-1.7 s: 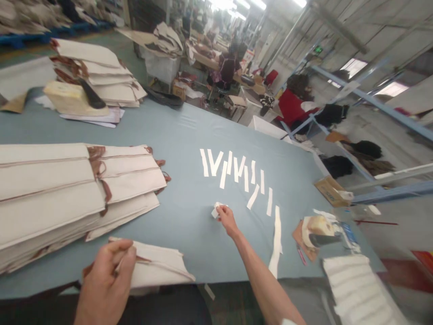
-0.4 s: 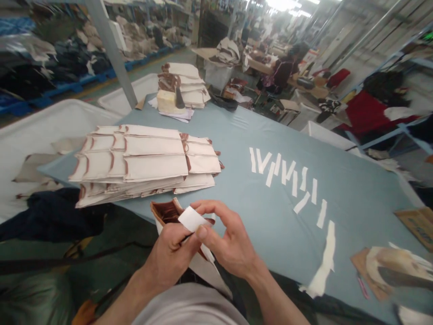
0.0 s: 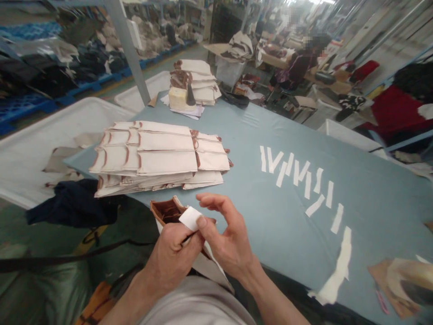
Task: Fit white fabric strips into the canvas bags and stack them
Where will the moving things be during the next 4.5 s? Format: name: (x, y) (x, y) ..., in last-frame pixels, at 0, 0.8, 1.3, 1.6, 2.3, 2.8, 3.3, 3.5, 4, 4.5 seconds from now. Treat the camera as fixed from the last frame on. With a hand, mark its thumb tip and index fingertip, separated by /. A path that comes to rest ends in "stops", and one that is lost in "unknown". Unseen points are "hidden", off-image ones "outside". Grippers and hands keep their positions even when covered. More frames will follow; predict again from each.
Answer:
cream canvas bag with brown lining: (204, 265) (205, 245) (204, 250) (209, 257) (187, 246) (179, 232) (187, 230) (186, 233) (186, 239) (184, 238)
white fabric strip: (191, 219) (222, 198) (200, 213) (203, 220) (200, 226) (203, 232) (193, 222) (192, 223) stops
left hand: (212, 230)/(203, 252) (209, 215)/(208, 218) (209, 215)/(208, 226) (207, 223)/(209, 235) (183, 234)/(170, 250) (174, 215)/(181, 227) (184, 210)/(190, 224) (186, 210)/(190, 227) (188, 213)/(184, 238) (187, 212)/(185, 237)
right hand: (199, 219)/(199, 208) (223, 203)/(216, 205) (212, 223)/(199, 217) (208, 217)/(203, 216) (203, 219)/(201, 231) (200, 219)/(205, 232) (199, 211)/(198, 225) (196, 212)/(196, 222) (196, 217)/(196, 228) (197, 216)/(197, 229)

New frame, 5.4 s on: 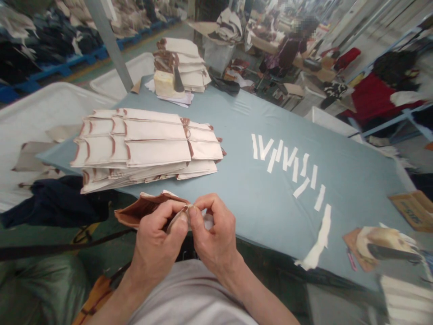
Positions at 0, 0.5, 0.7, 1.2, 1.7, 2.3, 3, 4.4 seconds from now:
cream canvas bag with brown lining: (162, 204) (157, 207) (161, 201) (173, 194) (189, 217) (176, 196) (177, 215) (181, 188)
white fabric strip: (207, 220) (195, 220) (198, 224) (195, 222) (210, 233) (202, 240) (202, 240) (202, 234)
left hand: (185, 211)/(191, 219) (186, 211)/(195, 213) (186, 210)/(194, 213) (183, 196)/(184, 207) (190, 197)/(198, 207) (178, 202)/(187, 206) (178, 217)/(186, 202) (195, 198)/(172, 216)
right hand: (193, 207)/(193, 216) (192, 205)/(195, 208) (190, 207)/(192, 209) (189, 197)/(188, 199) (184, 209)/(188, 192) (187, 209)/(200, 209) (200, 211)/(198, 211) (199, 204)/(201, 209)

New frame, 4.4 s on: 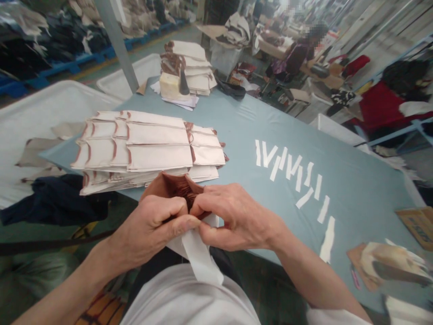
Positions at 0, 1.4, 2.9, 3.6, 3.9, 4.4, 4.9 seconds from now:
cream canvas bag with brown lining: (181, 203) (207, 209) (197, 213) (200, 229) (202, 233) (190, 238) (196, 230)
left hand: (195, 215)/(170, 234) (184, 192)/(189, 181) (183, 186)/(182, 198) (174, 217)/(196, 206) (176, 213)/(199, 207) (180, 208)/(171, 229) (188, 233)/(164, 255)
right hand: (199, 222)/(201, 228) (205, 184)/(214, 190) (186, 203)/(202, 197) (191, 216)/(203, 209) (188, 202)/(200, 211) (193, 208)/(193, 221) (212, 220)/(215, 220)

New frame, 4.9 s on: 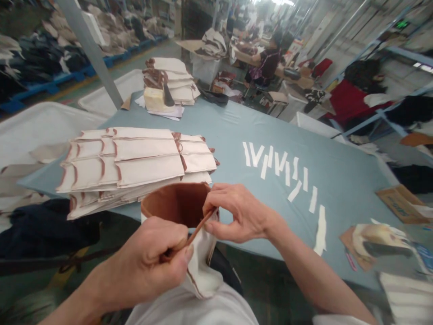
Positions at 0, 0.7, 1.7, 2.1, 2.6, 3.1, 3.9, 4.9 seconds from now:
cream canvas bag with brown lining: (191, 237) (213, 243) (196, 243) (201, 236) (211, 249) (217, 251) (219, 258) (215, 261)
left hand: (184, 240)/(162, 265) (194, 223)/(194, 225) (197, 216)/(191, 227) (198, 212)/(187, 227) (202, 219)/(203, 229) (196, 218)/(194, 229) (184, 234)/(204, 228) (190, 230)/(189, 249)
right hand: (206, 225)/(210, 225) (193, 238)/(209, 227) (194, 237)/(207, 220) (206, 218)/(211, 221) (214, 212)/(214, 222) (210, 213)/(218, 224) (203, 233)/(217, 232) (210, 235)/(213, 240)

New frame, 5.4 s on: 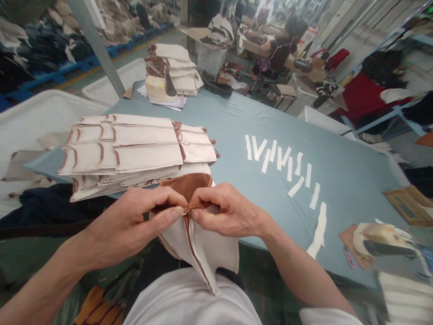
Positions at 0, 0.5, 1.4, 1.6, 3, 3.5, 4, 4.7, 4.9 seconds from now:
cream canvas bag with brown lining: (200, 239) (197, 232) (191, 227) (192, 227) (185, 245) (188, 241) (190, 238) (183, 242) (185, 240)
left hand: (179, 207)/(185, 217) (178, 204)/(184, 207) (172, 203)/(182, 211) (169, 200)/(173, 213) (163, 224)/(156, 239) unknown
right hand: (194, 216)/(200, 220) (191, 206)/(198, 213) (182, 211)/(187, 213) (180, 209)/(187, 212) (175, 231)/(184, 234) (183, 221)/(186, 226) (185, 223)/(186, 224) (184, 232)/(189, 235) (183, 225)/(187, 232)

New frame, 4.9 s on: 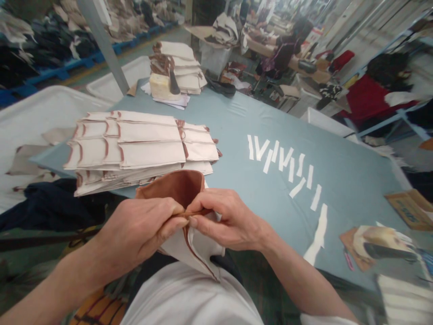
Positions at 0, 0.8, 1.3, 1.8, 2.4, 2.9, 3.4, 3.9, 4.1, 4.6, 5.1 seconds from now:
cream canvas bag with brown lining: (189, 235) (197, 229) (220, 230) (207, 226) (202, 230) (199, 232) (196, 231) (195, 225) (200, 222) (195, 224) (193, 225)
left hand: (179, 218)/(176, 228) (174, 231)/(153, 255) (186, 208)/(196, 203) (185, 201)/(190, 212) (190, 208)/(190, 219) (187, 208)/(191, 217) (184, 197)/(185, 209) (182, 199)/(191, 203) (181, 209)/(199, 200) (182, 198)/(194, 199) (197, 205)/(189, 221)
right hand: (188, 220)/(191, 226) (209, 219)/(218, 207) (206, 213)/(220, 212) (194, 202)/(203, 204) (191, 214)/(203, 212) (196, 210)/(200, 214) (198, 204)/(205, 206) (189, 204)/(200, 205) (188, 193)/(203, 203) (196, 199)/(200, 211) (208, 211)/(201, 216)

